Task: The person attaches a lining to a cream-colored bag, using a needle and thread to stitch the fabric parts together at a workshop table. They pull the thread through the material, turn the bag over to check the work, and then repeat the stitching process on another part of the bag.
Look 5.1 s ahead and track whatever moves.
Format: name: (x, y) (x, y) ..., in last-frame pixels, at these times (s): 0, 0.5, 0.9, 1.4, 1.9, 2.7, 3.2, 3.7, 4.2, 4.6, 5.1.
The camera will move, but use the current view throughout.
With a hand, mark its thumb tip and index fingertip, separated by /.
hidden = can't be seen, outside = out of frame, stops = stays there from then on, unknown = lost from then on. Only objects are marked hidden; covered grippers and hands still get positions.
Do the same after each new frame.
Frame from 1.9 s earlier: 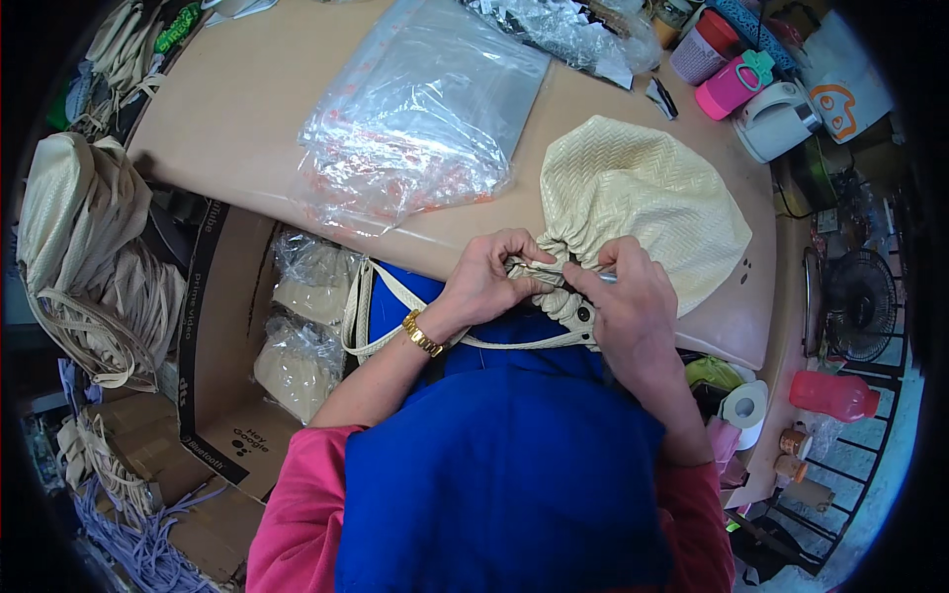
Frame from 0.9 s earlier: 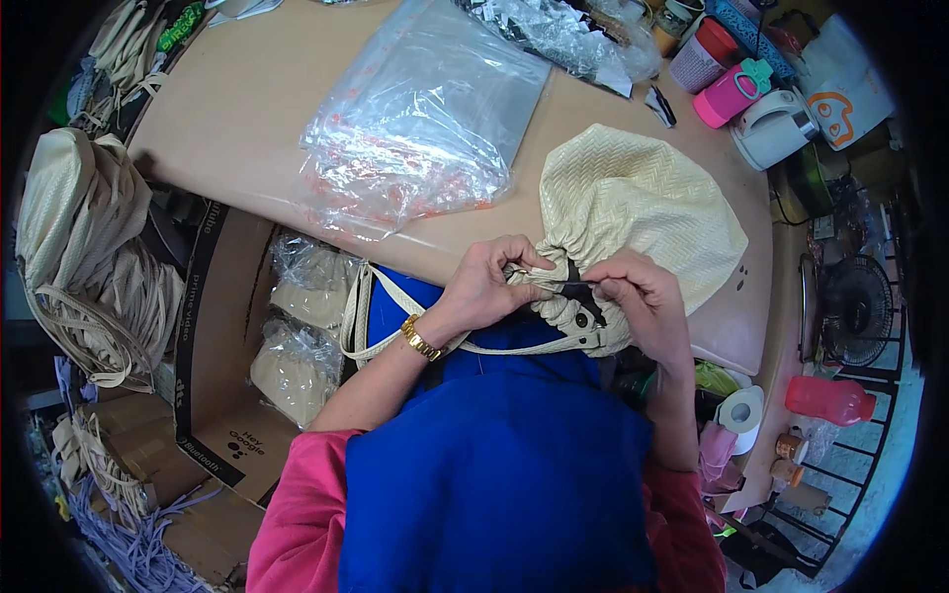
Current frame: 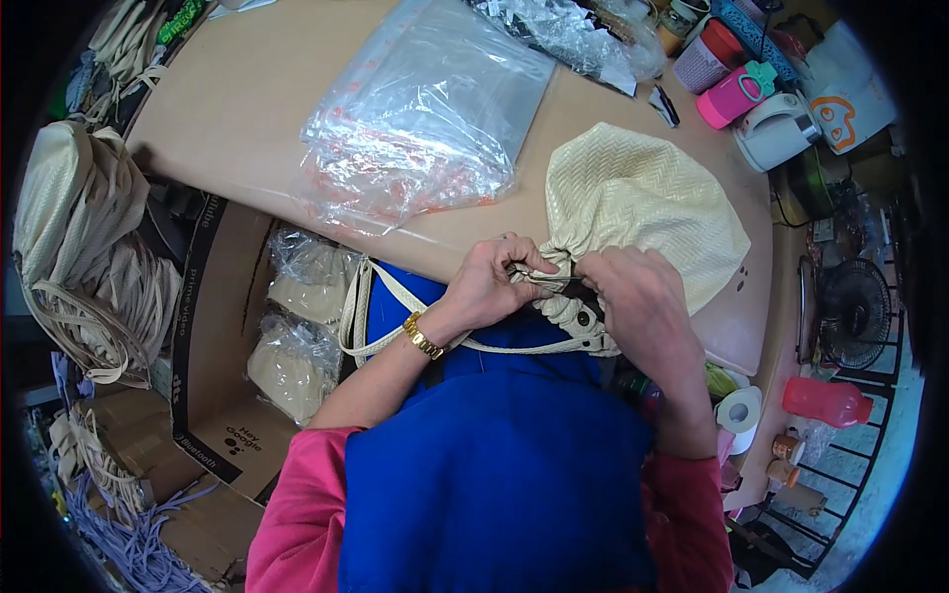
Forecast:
thin metal needle tool: (568, 277) (578, 284) (575, 282) (572, 281) (578, 291) (570, 280) (562, 284) (602, 287) (600, 288) (582, 283) (592, 281)
right hand: (602, 287)/(590, 274) (603, 286)/(594, 278) (602, 288)/(599, 280) (595, 277)/(599, 279) (600, 283)/(597, 284) (599, 283)/(592, 276) (586, 298)/(580, 287) (631, 305)/(604, 278) (625, 304)/(604, 279) (617, 297)/(601, 281) (622, 296)/(593, 275)

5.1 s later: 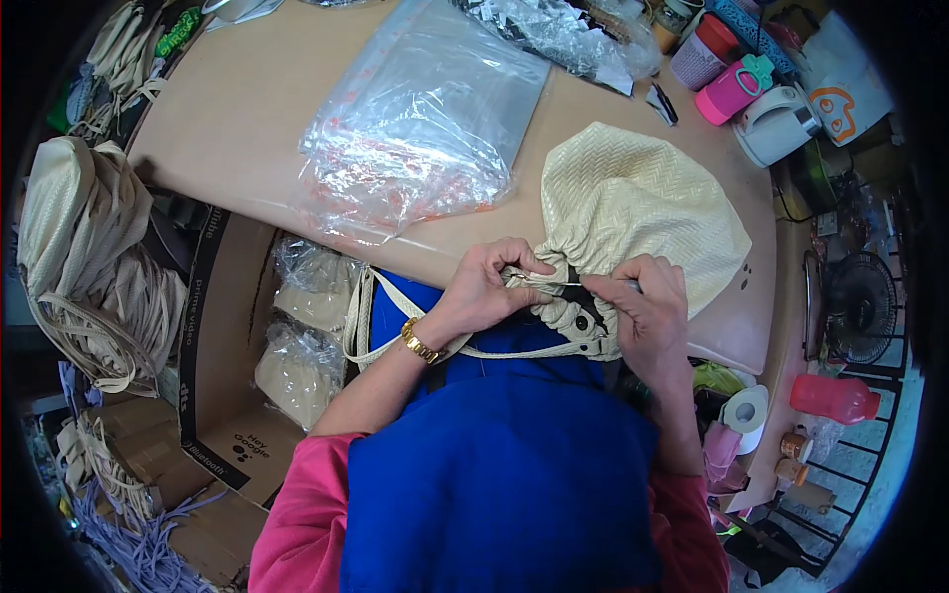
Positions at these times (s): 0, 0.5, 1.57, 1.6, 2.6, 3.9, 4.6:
thin metal needle tool: (592, 285) (586, 286) (595, 281) (596, 281) (614, 247) (627, 281) (601, 278)
left hand: (546, 300)/(546, 277) (548, 300)/(545, 276) (546, 298)/(544, 277) (547, 299)/(544, 277) (514, 276)/(545, 263) (542, 276)/(546, 263) (540, 273)/(539, 258)
right hand: (623, 299)/(593, 279) (609, 308)/(583, 276) (608, 305)/(580, 277) (607, 303)/(580, 278) (624, 259)/(610, 255) (634, 300)/(615, 274) (624, 291)/(606, 274)

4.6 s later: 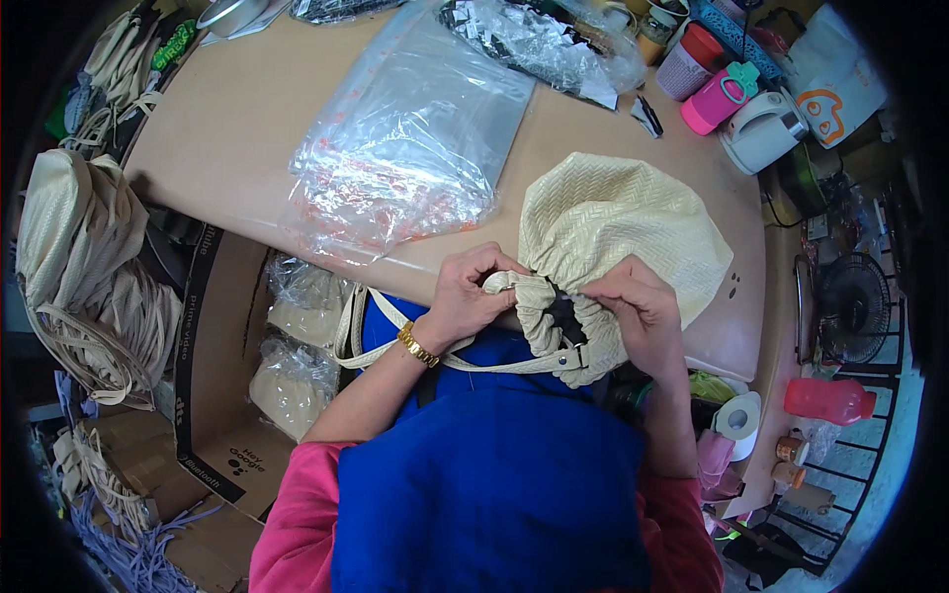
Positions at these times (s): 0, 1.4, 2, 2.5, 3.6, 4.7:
thin metal needle tool: (584, 294) (576, 292) (606, 300) (592, 293) (592, 293) (560, 285)
right hand: (607, 306)/(589, 290) (599, 309)/(575, 286) (609, 316)/(584, 286) (610, 312)/(583, 282) (600, 314)/(568, 284) (600, 300)/(565, 280)

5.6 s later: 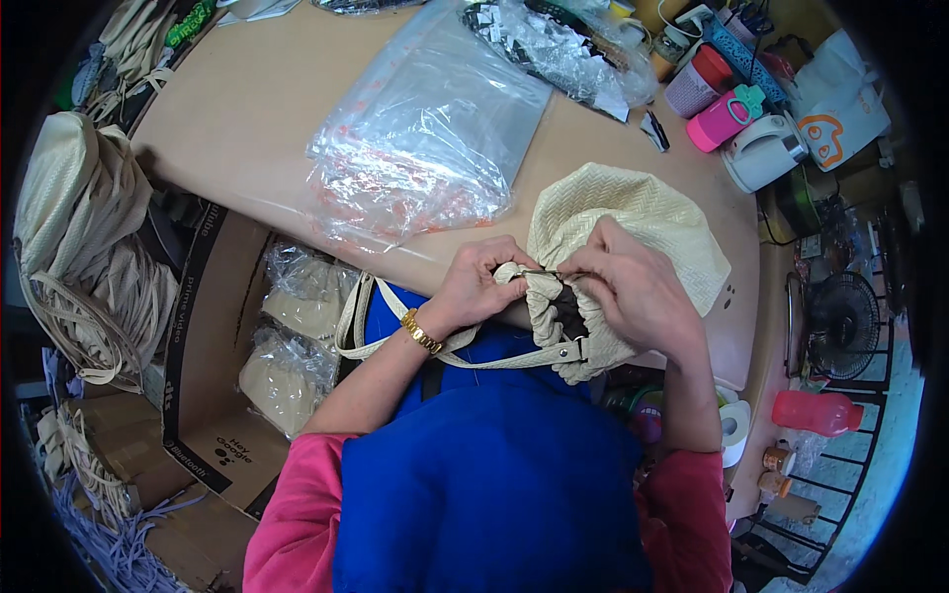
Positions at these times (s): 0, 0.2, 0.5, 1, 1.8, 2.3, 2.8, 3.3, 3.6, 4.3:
thin metal needle tool: (566, 276) (564, 274) (564, 272) (575, 289) (589, 297) (579, 289) (577, 287) (584, 294) (579, 292) (595, 297)
right hand: (590, 280)/(575, 267) (597, 274)/(582, 266) (586, 272)/(575, 268) (592, 290)/(578, 281) (607, 322)/(583, 288) (610, 302)/(587, 283) (617, 306)/(594, 284) (615, 317)/(594, 288) (605, 309)/(586, 285) (604, 315)/(579, 282)

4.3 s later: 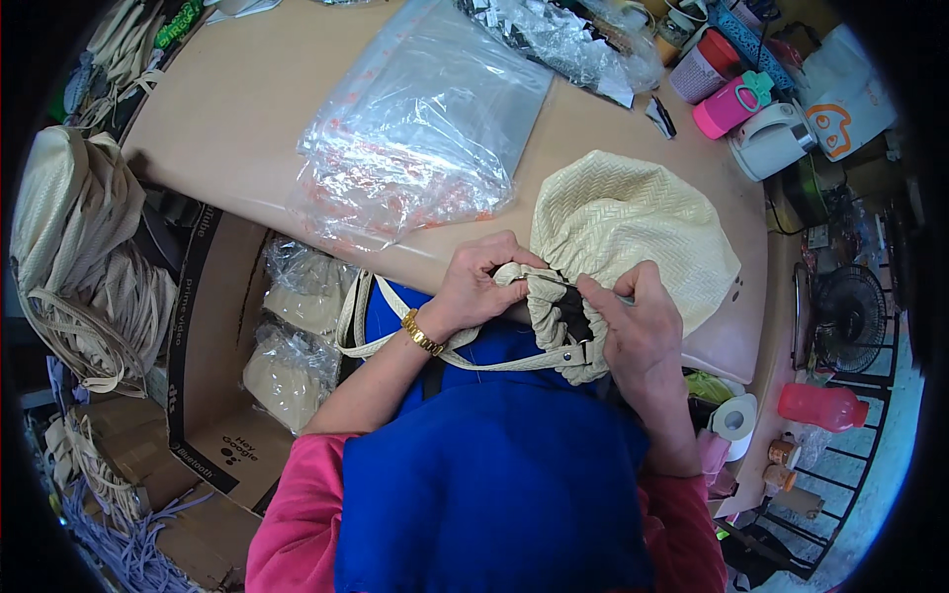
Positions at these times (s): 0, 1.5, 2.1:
cream woven bag with straps: (623, 248) (829, 192) (636, 218)
thin metal needle tool: (602, 295) (772, 258) (633, 232)
left hand: (544, 287)/(540, 265) (805, 136)/(831, 136) (580, 323)/(622, 286)
right hand: (612, 313)/(586, 280) (748, 238)/(823, 235) (617, 235)/(613, 207)

